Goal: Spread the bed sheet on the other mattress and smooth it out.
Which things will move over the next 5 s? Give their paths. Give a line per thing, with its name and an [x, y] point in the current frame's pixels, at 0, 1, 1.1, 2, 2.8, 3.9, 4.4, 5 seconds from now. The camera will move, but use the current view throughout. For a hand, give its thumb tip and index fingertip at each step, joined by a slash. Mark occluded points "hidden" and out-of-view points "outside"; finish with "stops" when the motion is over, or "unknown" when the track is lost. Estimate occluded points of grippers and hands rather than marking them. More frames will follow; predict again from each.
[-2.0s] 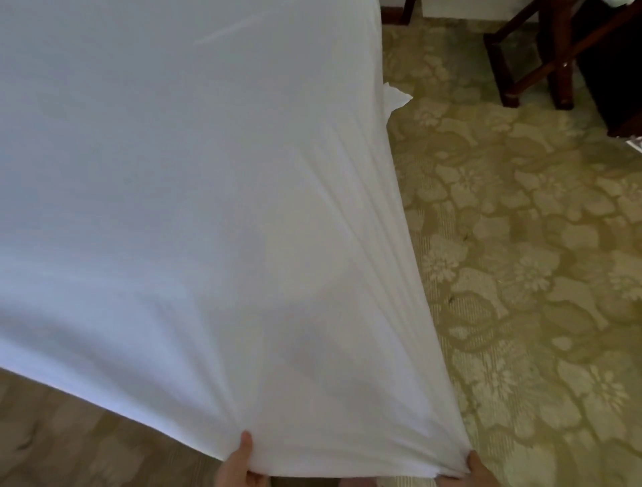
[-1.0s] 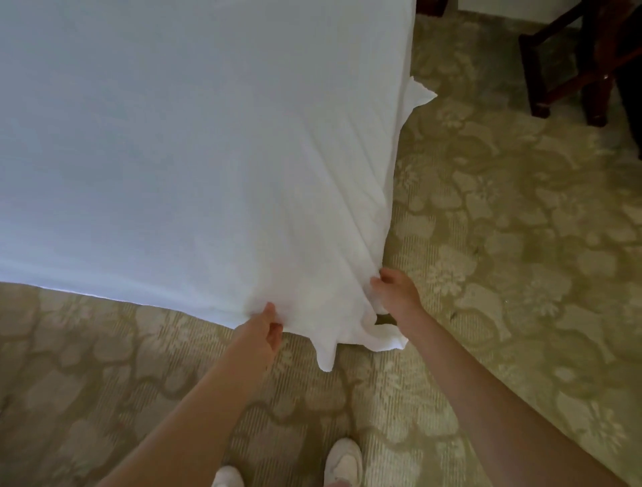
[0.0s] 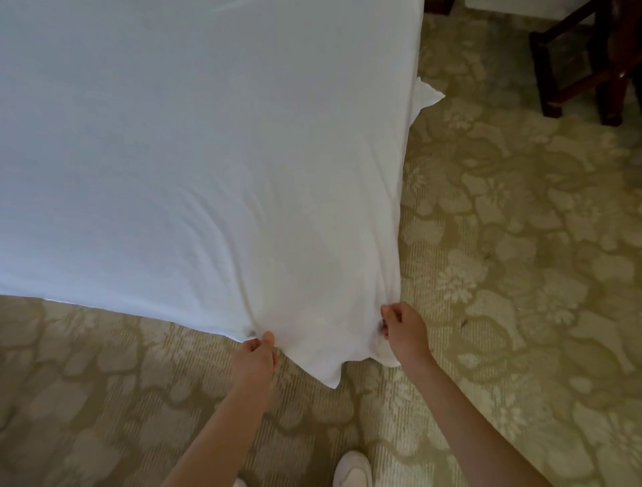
white bed sheet: [206, 161] [213, 153] [204, 155] [199, 122] [179, 81] [256, 40] [267, 48] [266, 37]
left hand: [269, 335]/[272, 350] [218, 314]/[228, 326] [200, 304]/[211, 319] [275, 286]/[278, 300] [375, 215]/[375, 206] [401, 142]/[401, 148] [414, 144]/[423, 136] [428, 120]/[430, 117]
right hand: [385, 305]/[381, 314] [388, 308]/[393, 304] [390, 297]/[390, 299] [392, 218]/[395, 230] [408, 188]/[405, 197] [402, 78]/[410, 77] [415, 61]/[422, 56] [430, 40]/[437, 35]

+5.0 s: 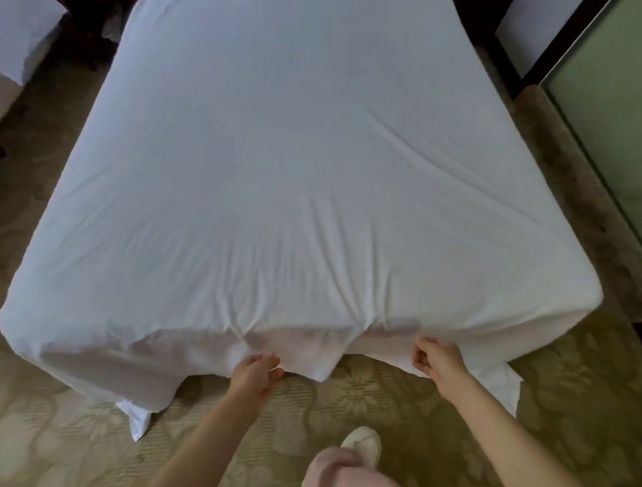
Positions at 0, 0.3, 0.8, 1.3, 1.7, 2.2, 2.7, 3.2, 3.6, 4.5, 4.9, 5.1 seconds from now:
white bed sheet: [296, 161] [322, 149] [407, 173] [415, 180] [391, 169] [387, 176] [329, 198] [343, 197] [379, 180] [358, 196] [271, 159] [328, 161]
left hand: [275, 356]/[275, 357] [350, 332]/[343, 333] [420, 317]/[425, 318] [419, 326]/[430, 332] [413, 331]/[422, 337] [396, 311]/[383, 308] [336, 315]/[337, 315] [302, 313]/[300, 310] [410, 330]/[415, 305] [250, 375]/[225, 358] [84, 422]/[82, 400] outside/[6, 410]
right hand: [415, 341]/[414, 347] [522, 315]/[516, 312] [582, 309]/[580, 311] [575, 303]/[581, 304] [595, 339]/[594, 349] [492, 290]/[495, 291] [452, 314]/[452, 305] [533, 325]/[541, 291] [502, 287]/[486, 279] [425, 297]/[438, 281] [286, 294]/[306, 285] [153, 342]/[167, 325]

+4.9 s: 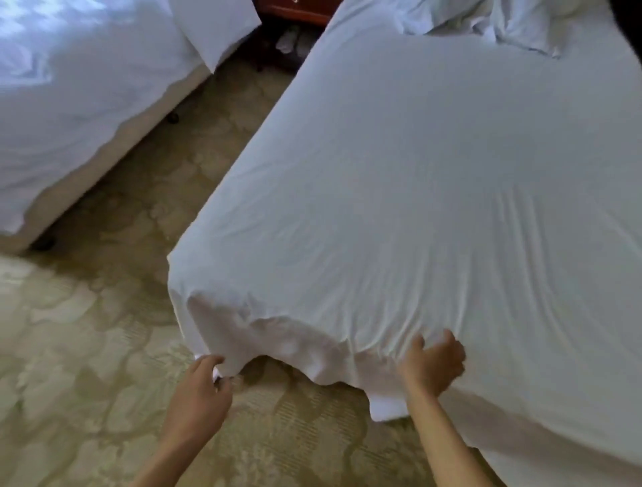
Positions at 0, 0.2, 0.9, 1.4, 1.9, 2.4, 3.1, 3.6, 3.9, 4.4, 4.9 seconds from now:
white bed sheet: [446, 201] [442, 204] [442, 204] [442, 204] [442, 204] [442, 204] [442, 204] [294, 144] [339, 173] [375, 182] [396, 222]
left hand: [225, 375]/[224, 354] [166, 351]/[169, 337] [126, 217]/[132, 216] [110, 135]/[111, 130] [226, 48]/[231, 46] [237, 26]/[240, 27] [228, 112]/[240, 120] [180, 247]/[194, 254] [166, 266]/[179, 263] [206, 289]/[220, 288] [334, 341]/[355, 312]
right hand: [417, 333]/[435, 331] [286, 328]/[297, 316] [213, 213]/[224, 203] [227, 149]/[242, 146] [279, 67]/[292, 68] [246, 55]/[255, 62] [167, 161]/[177, 170] [57, 279]/[45, 267] [114, 336]/[119, 328] [229, 373]/[239, 366] [365, 390]/[375, 374]

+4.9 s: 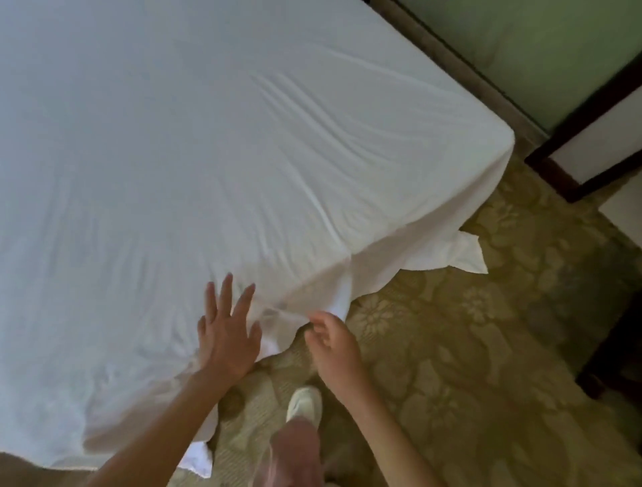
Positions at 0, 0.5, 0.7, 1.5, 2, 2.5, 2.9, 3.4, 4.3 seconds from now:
white bed sheet: [201, 181] [224, 152] [233, 153] [235, 185] [235, 185] [156, 329] [170, 337] [185, 337] [173, 366]
left hand: [256, 318]/[249, 281] [239, 335]/[221, 296] [238, 352]/[222, 320] outside/[193, 468] [121, 477]/[79, 482] [113, 433]/[115, 433] [77, 469]/[76, 477] outside [82, 478]/[85, 483]
right hand: [308, 324]/[305, 305] [385, 228]/[384, 204] [388, 229]/[390, 209] [306, 396]/[293, 369] [205, 433]/[199, 410] [185, 404]/[177, 403] [176, 407]/[169, 409] [158, 446]/[135, 443] [108, 469]/[78, 458]

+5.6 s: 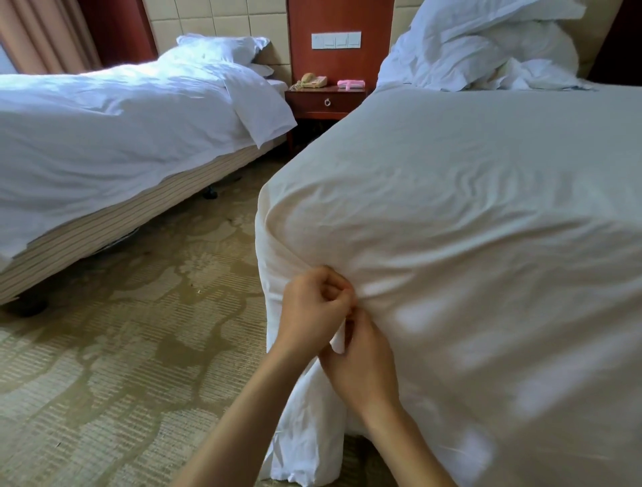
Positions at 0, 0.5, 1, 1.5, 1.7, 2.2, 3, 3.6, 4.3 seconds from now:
white bed sheet: [471, 246] [469, 242] [471, 241] [479, 247] [479, 248] [474, 248] [475, 252] [463, 254] [459, 250]
left hand: [346, 294]/[350, 291] [275, 231]/[253, 224] [260, 240]/[263, 264] [320, 283]/[311, 306] [320, 291]/[315, 314] [379, 310]/[391, 324] [382, 311]/[393, 323] [266, 317]/[274, 313] [281, 307]/[300, 322]
right hand: [317, 326]/[334, 311] [346, 330]/[341, 327] [339, 344]/[335, 354] [350, 354]/[362, 360] [354, 356]/[360, 359] [360, 338]/[360, 314] [379, 345]/[366, 318] [386, 333]/[380, 336] [395, 325]/[386, 329]

